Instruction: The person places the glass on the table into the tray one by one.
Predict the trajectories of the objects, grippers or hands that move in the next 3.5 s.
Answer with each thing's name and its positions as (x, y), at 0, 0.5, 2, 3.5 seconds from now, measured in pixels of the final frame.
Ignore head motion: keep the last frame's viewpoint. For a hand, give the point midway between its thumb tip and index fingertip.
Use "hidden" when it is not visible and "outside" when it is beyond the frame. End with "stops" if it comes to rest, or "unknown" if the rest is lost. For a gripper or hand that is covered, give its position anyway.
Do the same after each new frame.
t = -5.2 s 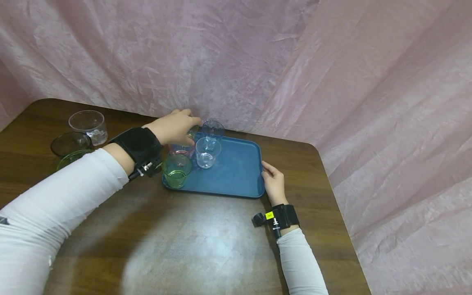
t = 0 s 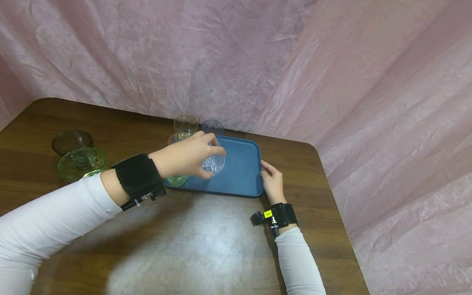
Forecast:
clear glass: (211, 161) (209, 169) (202, 174) (203, 173)
left hand: (217, 166) (215, 175) (212, 172) (194, 157)

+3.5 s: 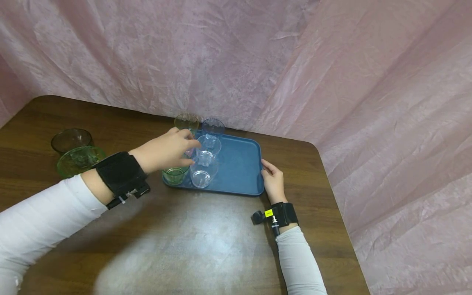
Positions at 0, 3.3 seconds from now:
left hand: (195, 156) (87, 135)

